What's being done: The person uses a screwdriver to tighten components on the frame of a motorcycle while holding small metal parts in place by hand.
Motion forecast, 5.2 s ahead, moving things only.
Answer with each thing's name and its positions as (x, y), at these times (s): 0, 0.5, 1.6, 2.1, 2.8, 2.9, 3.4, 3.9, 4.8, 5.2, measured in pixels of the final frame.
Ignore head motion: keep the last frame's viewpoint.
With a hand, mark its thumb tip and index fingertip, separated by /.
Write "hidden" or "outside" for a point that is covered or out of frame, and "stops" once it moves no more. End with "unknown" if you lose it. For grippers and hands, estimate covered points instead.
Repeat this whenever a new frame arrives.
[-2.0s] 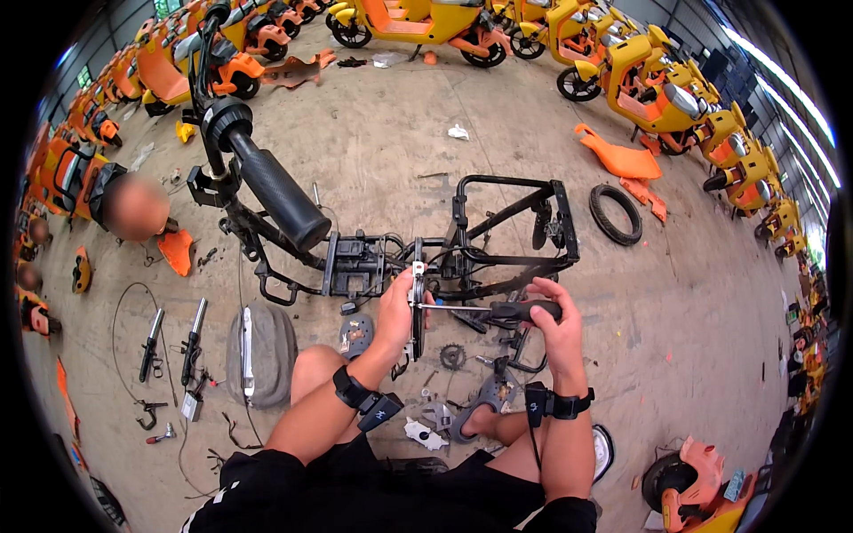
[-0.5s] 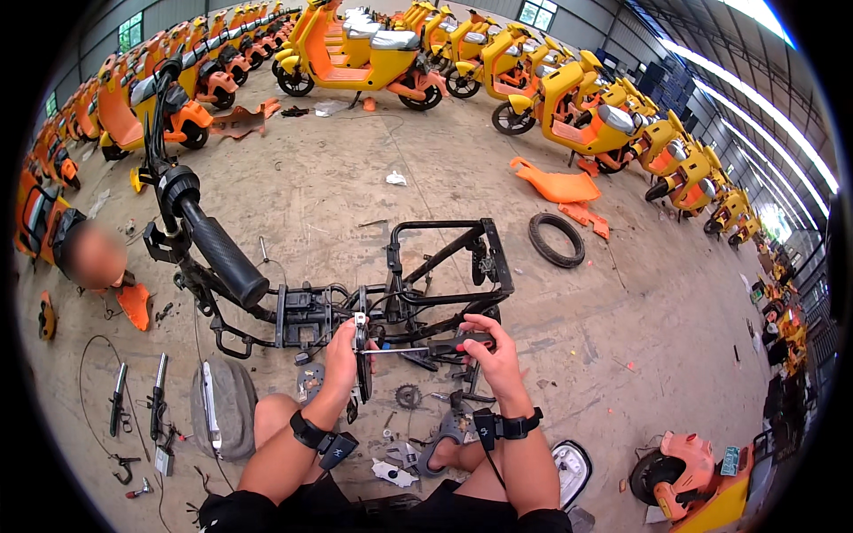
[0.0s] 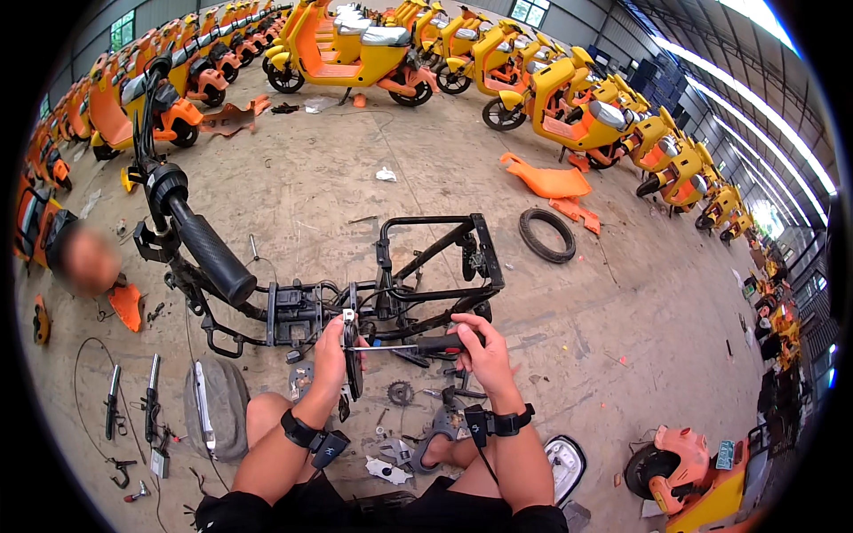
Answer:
black and red screwdriver: (420, 345) (421, 343) (425, 344) (430, 341) (440, 343) (439, 343) (430, 342) stops
left hand: (336, 320)/(356, 318) (337, 320)/(356, 318) (340, 319)/(360, 319) (345, 320)/(361, 317) (352, 323)/(374, 326) (352, 323)/(374, 326) (344, 321)/(365, 324) (337, 319)/(356, 319) stops
right hand: (460, 335)/(455, 317) (463, 328)/(458, 314) (468, 328)/(465, 307) (478, 325)/(471, 305) (489, 320)/(481, 311) (487, 321)/(481, 311) (479, 328)/(478, 306) (478, 321)/(473, 307) (474, 328)/(473, 311) (468, 330)/(469, 311)

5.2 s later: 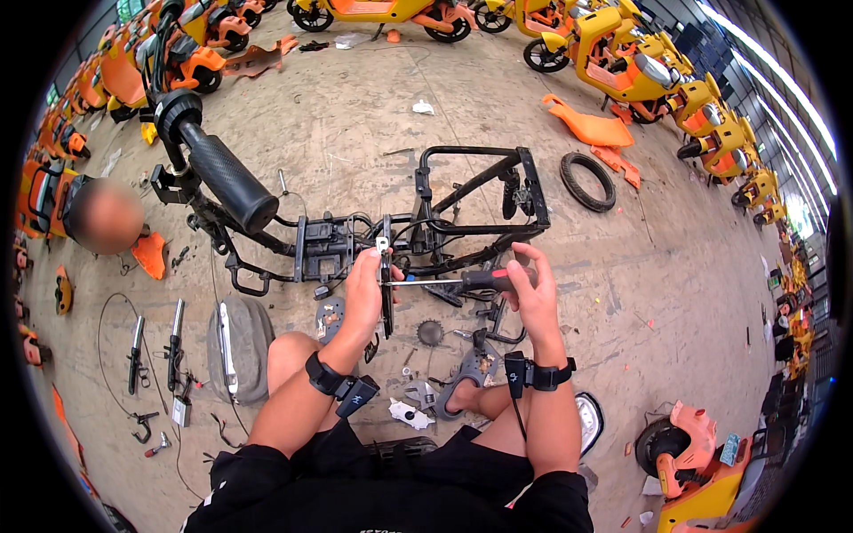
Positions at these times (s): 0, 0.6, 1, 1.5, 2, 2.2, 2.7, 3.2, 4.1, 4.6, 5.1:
black and red screwdriver: (464, 281) (464, 279) (466, 279) (462, 279) (462, 280) (461, 279) (465, 277) (462, 281) (477, 299) (467, 296) (462, 296)
left hand: (372, 252)/(392, 253) (373, 252)/(393, 253) (374, 253)/(394, 253) (372, 252)/(392, 254) (371, 251)/(391, 252) (371, 252)/(391, 252) (372, 250)/(392, 252) (371, 251)/(391, 253) (363, 246)/(387, 254) stops
right hand: (514, 269)/(515, 248) (520, 267)/(519, 245) (517, 268)/(520, 243) (513, 268)/(514, 247) (514, 266)/(515, 247) (511, 266)/(512, 247) (513, 263)/(511, 251) (508, 267)/(510, 252) (522, 274)/(521, 272) (512, 273)/(514, 273) (503, 275)/(502, 271)

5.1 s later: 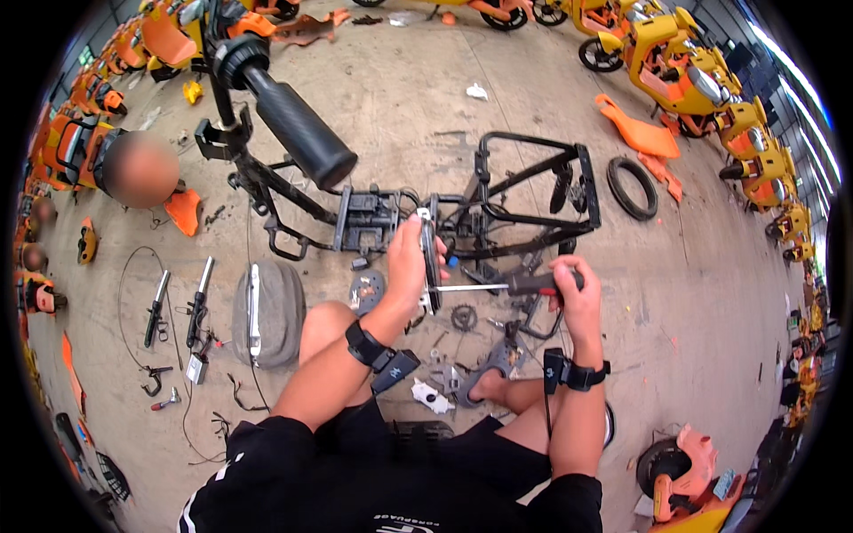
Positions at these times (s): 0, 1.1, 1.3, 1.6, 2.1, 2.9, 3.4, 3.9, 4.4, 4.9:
right hand: (554, 268)/(553, 265) (566, 266)/(567, 239) (569, 264)/(570, 237) (568, 271)/(569, 235) (557, 276)/(560, 241) (553, 275)/(556, 245) (556, 274)/(560, 243) (558, 274)/(560, 245) (558, 275)/(558, 251) (571, 286)/(568, 250)

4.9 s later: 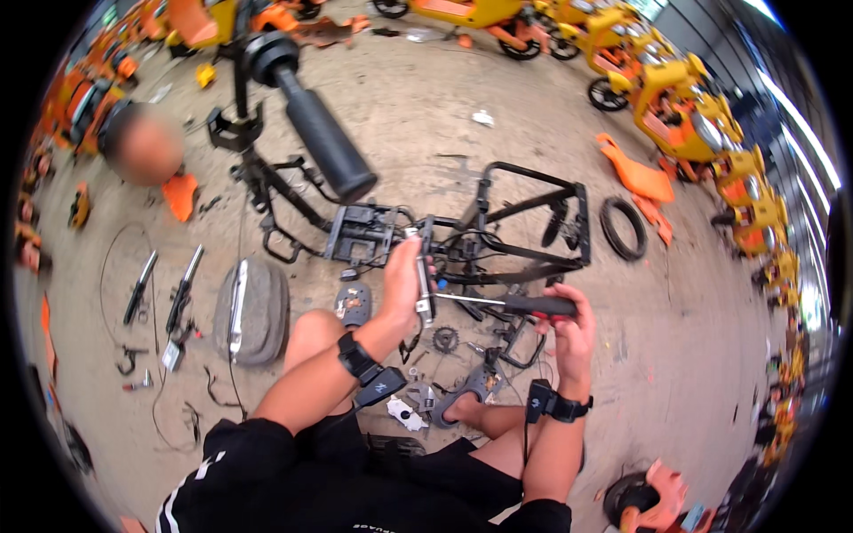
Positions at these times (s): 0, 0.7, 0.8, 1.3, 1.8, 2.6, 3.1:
right hand: (557, 319)/(558, 285) (563, 297)/(560, 275) (557, 300)/(558, 277) stops

